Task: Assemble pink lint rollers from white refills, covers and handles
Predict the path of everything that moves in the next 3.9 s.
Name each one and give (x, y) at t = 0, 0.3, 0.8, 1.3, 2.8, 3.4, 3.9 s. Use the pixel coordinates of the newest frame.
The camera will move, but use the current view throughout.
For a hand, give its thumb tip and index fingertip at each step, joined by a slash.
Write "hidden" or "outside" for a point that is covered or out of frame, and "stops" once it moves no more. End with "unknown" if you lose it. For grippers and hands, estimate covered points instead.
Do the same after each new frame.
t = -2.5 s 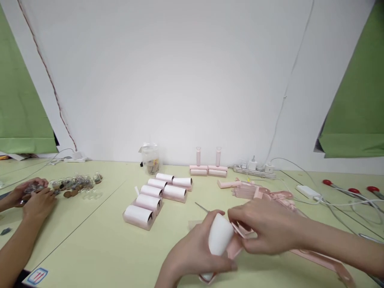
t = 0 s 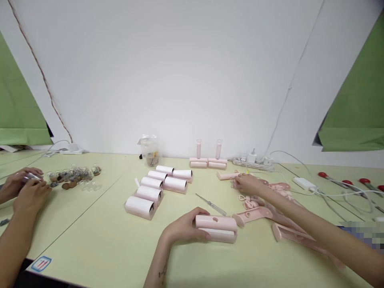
pink roller cover: (217, 223) (217, 224) (217, 226) (218, 224) (225, 231) (223, 230) (222, 228)
pink roller handle: (240, 184) (224, 195) (216, 214) (218, 205) (218, 209) stops
left hand: (210, 242)/(209, 218) (211, 242)/(210, 218) (211, 242)/(208, 217) (211, 242)/(208, 219) (215, 200)/(225, 213) (204, 192)/(228, 212) (196, 185)/(224, 206)
right hand: (233, 185)/(235, 184) (225, 197)/(219, 194) (223, 214)/(226, 220) (216, 213)/(215, 205) (218, 190)/(219, 201) (216, 193)/(222, 199) (207, 195)/(196, 196)

